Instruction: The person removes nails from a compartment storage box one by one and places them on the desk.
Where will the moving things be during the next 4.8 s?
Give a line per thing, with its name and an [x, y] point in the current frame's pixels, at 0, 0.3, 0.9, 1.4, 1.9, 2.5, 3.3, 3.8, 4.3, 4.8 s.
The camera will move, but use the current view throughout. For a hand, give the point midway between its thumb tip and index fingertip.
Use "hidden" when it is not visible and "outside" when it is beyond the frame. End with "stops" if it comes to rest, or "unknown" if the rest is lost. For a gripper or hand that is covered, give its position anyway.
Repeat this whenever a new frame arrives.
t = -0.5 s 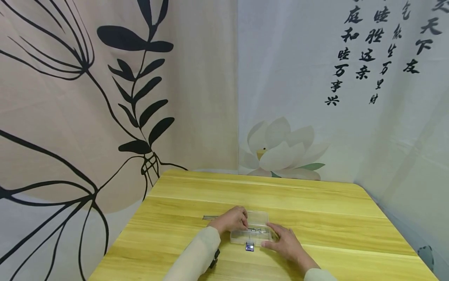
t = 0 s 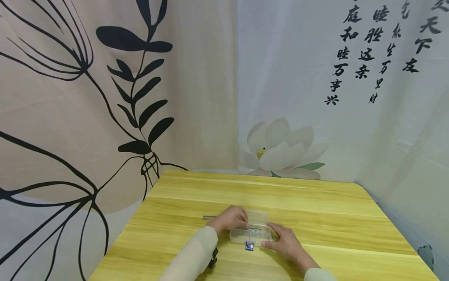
thin metal nail: [253, 228] [246, 217] [233, 209] [218, 211] [211, 212] stops
left hand: [244, 226] [243, 218] [229, 210] [215, 211] [209, 211] [209, 213] [213, 207] [227, 205] [241, 209] [250, 221]

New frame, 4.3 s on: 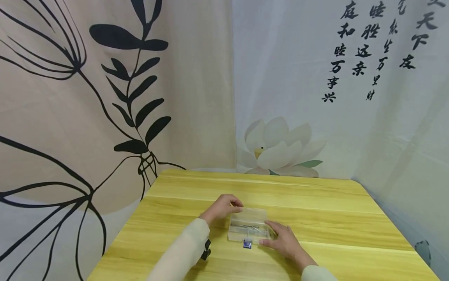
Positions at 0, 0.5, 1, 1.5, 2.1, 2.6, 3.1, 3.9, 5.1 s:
thin metal nail: hidden hidden hidden hidden hidden hidden [252, 228] [244, 213] [206, 211]
left hand: [238, 208] [248, 219] [250, 225] [249, 227] [249, 227] [249, 228] [249, 227] [239, 213] [203, 211]

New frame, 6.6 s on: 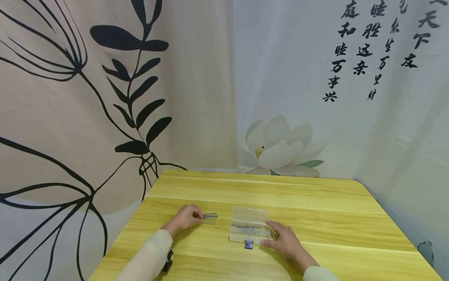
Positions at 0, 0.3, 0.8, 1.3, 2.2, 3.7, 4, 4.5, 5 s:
left hand: [199, 221] [199, 220] [199, 214] [210, 208] [236, 211] [245, 225] stops

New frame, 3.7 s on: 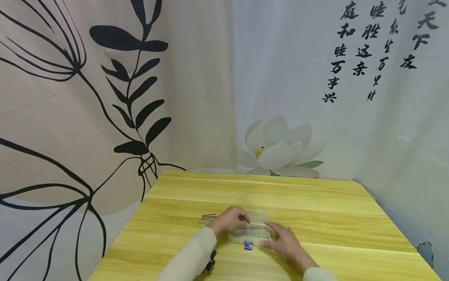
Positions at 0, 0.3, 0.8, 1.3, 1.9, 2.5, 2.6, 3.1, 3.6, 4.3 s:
thin metal nail: hidden hidden hidden hidden hidden hidden hidden [250, 228] [247, 222] [236, 212]
left hand: [245, 226] [244, 227] [245, 227] [245, 229] [244, 229] [245, 230] [245, 230] [244, 229] [243, 221] [231, 212]

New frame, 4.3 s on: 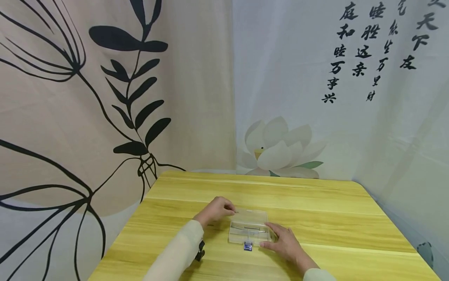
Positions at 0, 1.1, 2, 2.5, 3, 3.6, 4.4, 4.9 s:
thin metal nail: [236, 212] [209, 215] [209, 220] stops
left hand: [231, 212] [205, 213] [207, 217] [208, 212] [215, 208] [226, 208] [241, 219] [245, 223]

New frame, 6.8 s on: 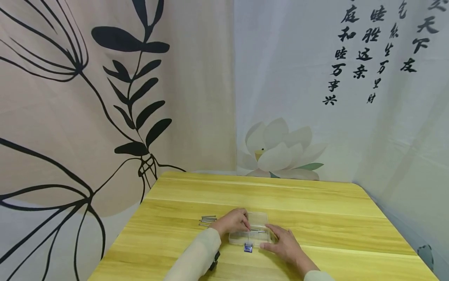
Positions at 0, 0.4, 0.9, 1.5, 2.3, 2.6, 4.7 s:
thin metal nail: hidden [253, 230] [253, 229] [246, 219] [233, 211] [221, 210] [206, 227]
left hand: [245, 231] [245, 231] [245, 230] [244, 220] [229, 211] [219, 210] [205, 221]

